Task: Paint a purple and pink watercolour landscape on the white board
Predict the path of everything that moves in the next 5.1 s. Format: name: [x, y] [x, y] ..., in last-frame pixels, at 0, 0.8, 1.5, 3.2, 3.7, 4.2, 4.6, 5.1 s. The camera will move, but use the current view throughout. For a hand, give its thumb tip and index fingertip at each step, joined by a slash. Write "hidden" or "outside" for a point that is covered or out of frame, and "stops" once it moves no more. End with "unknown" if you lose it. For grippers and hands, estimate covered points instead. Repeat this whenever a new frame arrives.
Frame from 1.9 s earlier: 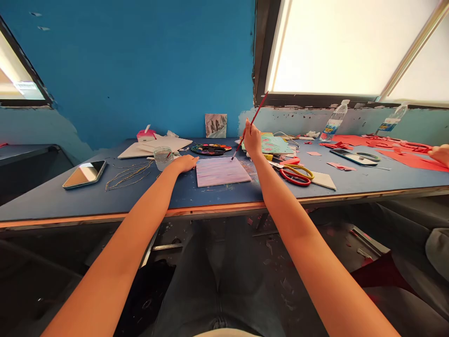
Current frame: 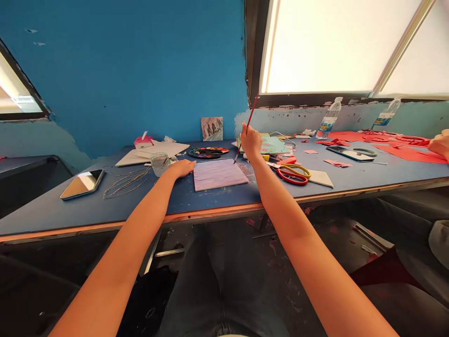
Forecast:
left hand: [198, 171]/[192, 172] [198, 171]/[192, 171] [198, 170]/[192, 170] [199, 171]/[193, 171] [198, 171]/[192, 172] [198, 170]/[192, 171] [199, 169]/[194, 170] [200, 163]/[198, 159]
right hand: [242, 122]/[239, 136] [248, 121]/[244, 135] [250, 122]/[245, 134] [234, 127]/[231, 142] [241, 126]/[237, 139] stops

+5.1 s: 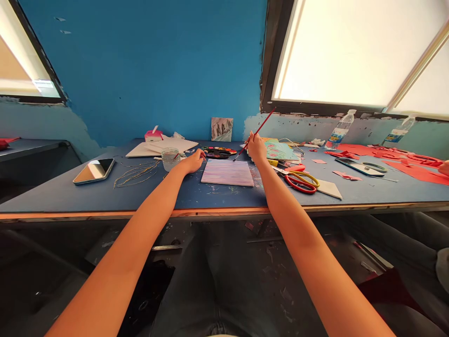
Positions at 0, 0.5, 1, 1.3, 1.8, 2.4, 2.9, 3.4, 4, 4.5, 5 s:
red-handled paintbrush: [253, 137] [254, 137] [251, 135] [247, 139] [245, 140] [244, 136] [243, 138] [246, 136] [249, 134] [252, 135] [256, 132]
right hand: [251, 130]/[247, 141] [254, 126]/[248, 139] [247, 128]/[243, 138] [241, 135]/[238, 143] [237, 134]/[234, 145] [240, 129]/[236, 143] [239, 130]/[236, 144] [244, 127]/[238, 141] [245, 126]/[240, 139] [247, 127]/[241, 140] [251, 129]/[248, 139]

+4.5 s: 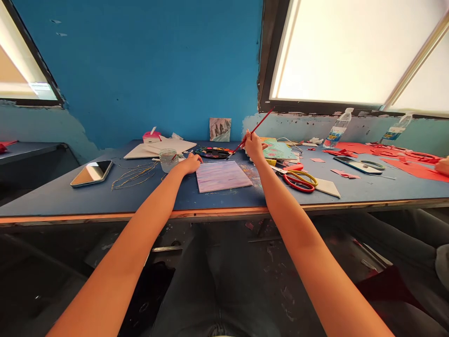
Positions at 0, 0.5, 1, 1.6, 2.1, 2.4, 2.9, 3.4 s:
red-handled paintbrush: [250, 135] [254, 132] [253, 130] [253, 129] [238, 135] [250, 130] [229, 140] [246, 133]

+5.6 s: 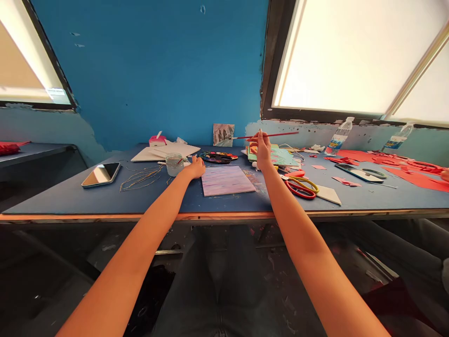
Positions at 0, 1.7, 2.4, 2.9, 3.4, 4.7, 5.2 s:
red-handled paintbrush: [265, 136] [273, 147] [276, 144] [271, 148] [266, 152] [267, 155] [265, 148]
purple and pink painted board: [227, 181] hidden hidden [230, 164] [231, 170] [232, 170] [229, 164]
right hand: [261, 127]/[254, 138] [271, 138]/[261, 140] [275, 137]/[265, 138] [270, 138]/[260, 144] [259, 144]/[256, 148] [260, 143]/[252, 146] [267, 139]/[255, 142]

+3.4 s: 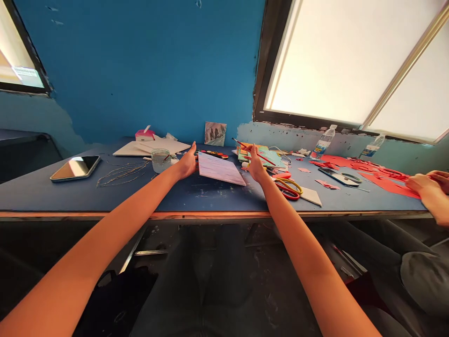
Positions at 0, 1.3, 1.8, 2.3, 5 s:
red-handled paintbrush: [255, 153] [256, 156] [254, 149] [262, 142] [256, 143]
purple and pink painted board: [220, 169] [222, 169] [218, 163] [214, 154] [213, 153]
right hand: [249, 144]/[246, 149] [250, 144]/[242, 146] [256, 140]/[245, 143] [265, 137]/[261, 126] [259, 138]/[247, 134]

